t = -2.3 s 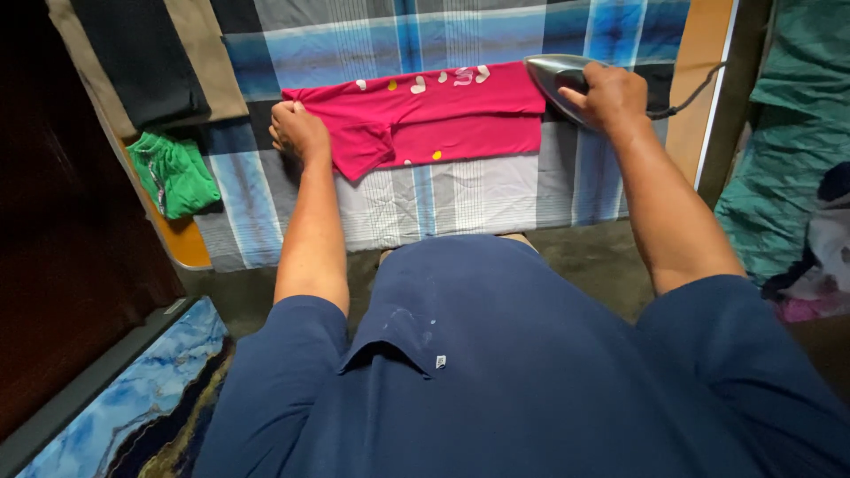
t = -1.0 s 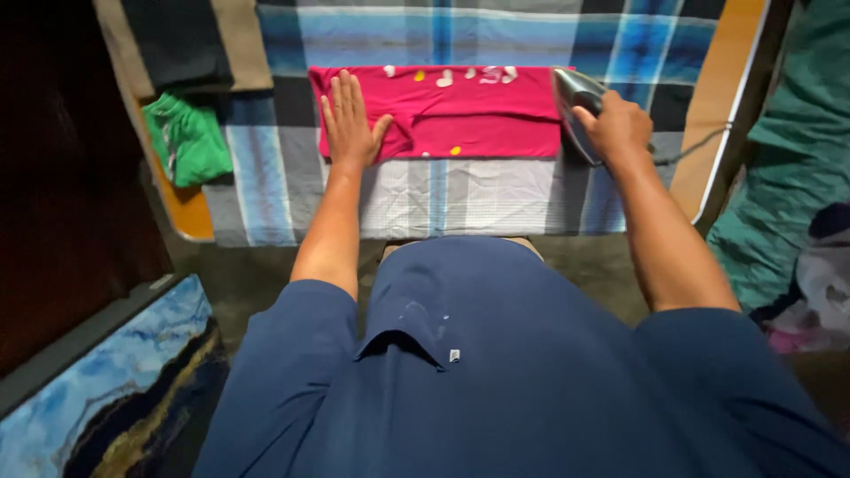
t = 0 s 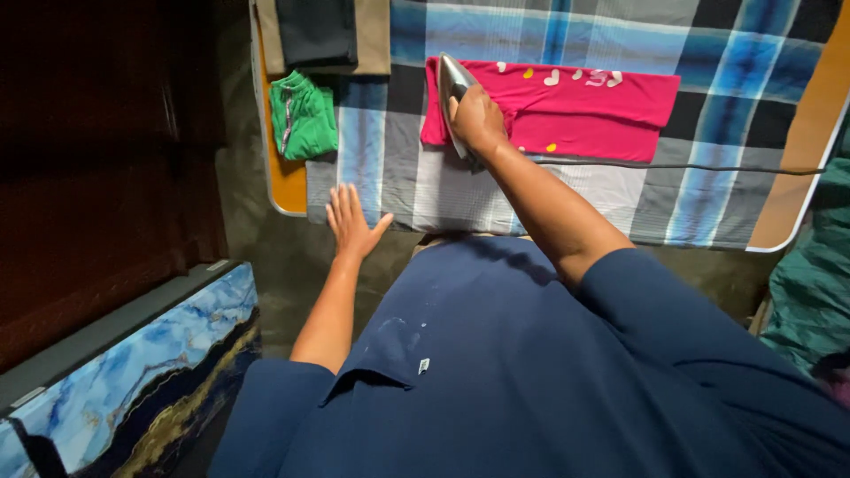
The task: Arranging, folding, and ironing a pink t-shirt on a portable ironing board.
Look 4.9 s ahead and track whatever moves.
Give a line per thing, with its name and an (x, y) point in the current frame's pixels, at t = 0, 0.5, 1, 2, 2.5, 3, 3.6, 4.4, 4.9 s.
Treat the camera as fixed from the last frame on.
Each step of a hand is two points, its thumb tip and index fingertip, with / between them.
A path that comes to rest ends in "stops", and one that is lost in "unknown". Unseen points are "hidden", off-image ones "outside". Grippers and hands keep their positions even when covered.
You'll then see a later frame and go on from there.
corded clothes iron: (460, 109) (459, 108) (470, 106) (481, 126) (496, 137) (546, 111) (657, 130) (716, 150) (736, 113)
left hand: (391, 216)/(348, 183) (377, 225)/(332, 202) (379, 234)/(332, 201) (375, 231)/(326, 198) (379, 182)/(345, 157) (463, 142)/(444, 83) (463, 161)/(447, 90) (462, 166)/(445, 95) (469, 160)/(467, 100)
right hand: (452, 98)/(472, 96) (449, 98)/(467, 100) (460, 95)/(481, 98) (474, 118)/(495, 119) (477, 137)/(496, 123) (520, 125)/(537, 110) (630, 151)/(651, 135) (690, 172)/(706, 165) (745, 120)/(748, 132)

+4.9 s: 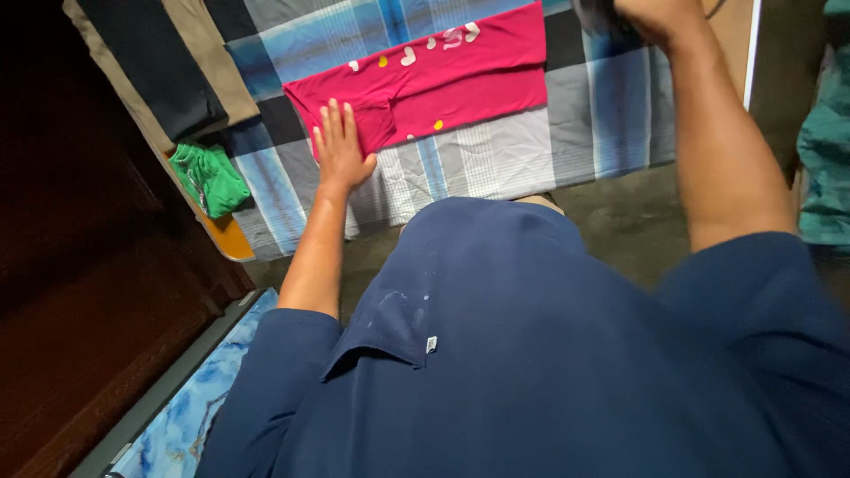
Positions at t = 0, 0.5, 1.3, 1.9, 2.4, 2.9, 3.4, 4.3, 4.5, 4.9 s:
corded clothes iron: (608, 11) (617, 7) (631, 1) stops
left hand: (375, 158)/(343, 104) (379, 168)/(354, 119) (347, 157)/(343, 132) (345, 148)/(337, 147) (356, 157)/(341, 144) (349, 155)/(345, 150) (326, 102)/(327, 101) (328, 97)/(306, 83) (332, 102)/(320, 77) (315, 101)/(295, 92)

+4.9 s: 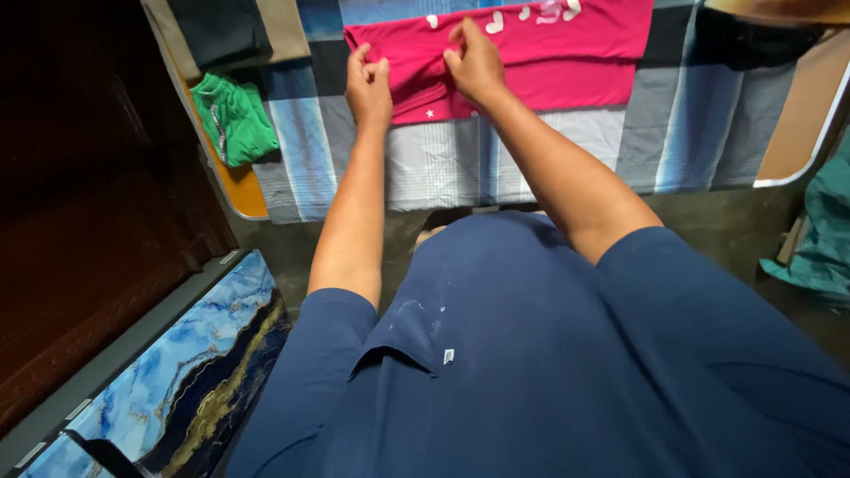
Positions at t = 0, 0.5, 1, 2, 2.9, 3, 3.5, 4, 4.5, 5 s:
pink t-shirt: (501, 61) (500, 55) (490, 66) (456, 66) (413, 66) (417, 61) (425, 61) (416, 69) (488, 79) (460, 91)
left hand: (384, 60)/(363, 45) (440, 106)/(427, 63) (471, 118)/(441, 65) (524, 49)/(519, 45) (356, 52)/(353, 49) (358, 52)/(353, 50) (368, 50)/(361, 49) (442, 34)/(438, 30) (637, 44)/(628, 37) (515, 69)/(506, 70)
right hand: (444, 50)/(452, 39) (457, 90)/(460, 69) (602, 62)/(636, 68) (546, 108)/(558, 92) (545, 120)/(556, 111) (545, 119)/(555, 111) (541, 118)/(551, 111) (545, 113)/(555, 108) (597, 145)/(603, 146) (604, 153)/(611, 151)

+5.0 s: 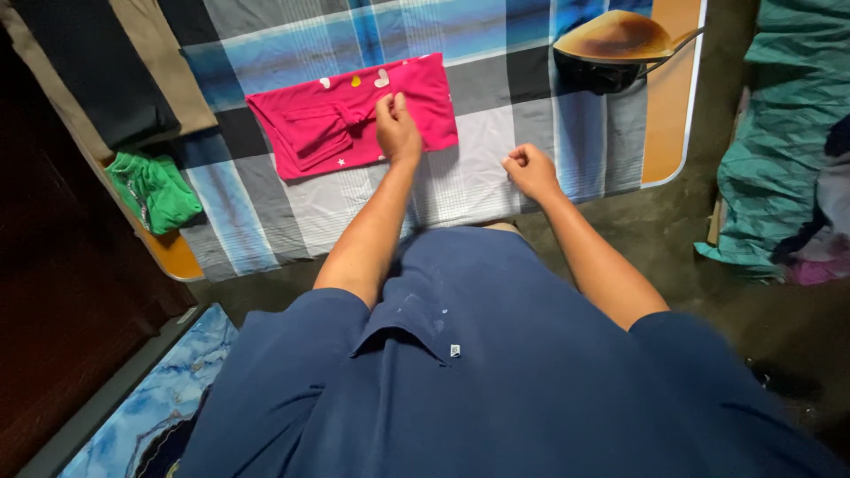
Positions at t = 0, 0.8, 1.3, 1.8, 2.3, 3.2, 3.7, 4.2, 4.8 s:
corded clothes iron: (607, 52) (607, 52) (607, 52) (607, 52) (607, 52) (607, 52) (604, 55) (520, 89) (431, 114)
left hand: (402, 92)/(396, 94) (388, 94)/(381, 95) (442, 66)/(428, 56) (423, 25)/(417, 23) (404, 103)/(386, 104) (430, 140)/(410, 68) (428, 174)/(413, 118) (383, 186)/(370, 153) (291, 237)/(258, 214)
right hand: (503, 160)/(511, 157) (448, 140)/(447, 122) (447, 139)/(447, 139) (434, 146)/(445, 148) (428, 145)/(428, 140) (431, 143)/(457, 71) (594, 80)/(644, 62) (525, 74)/(543, 71) (431, 87)/(451, 95)

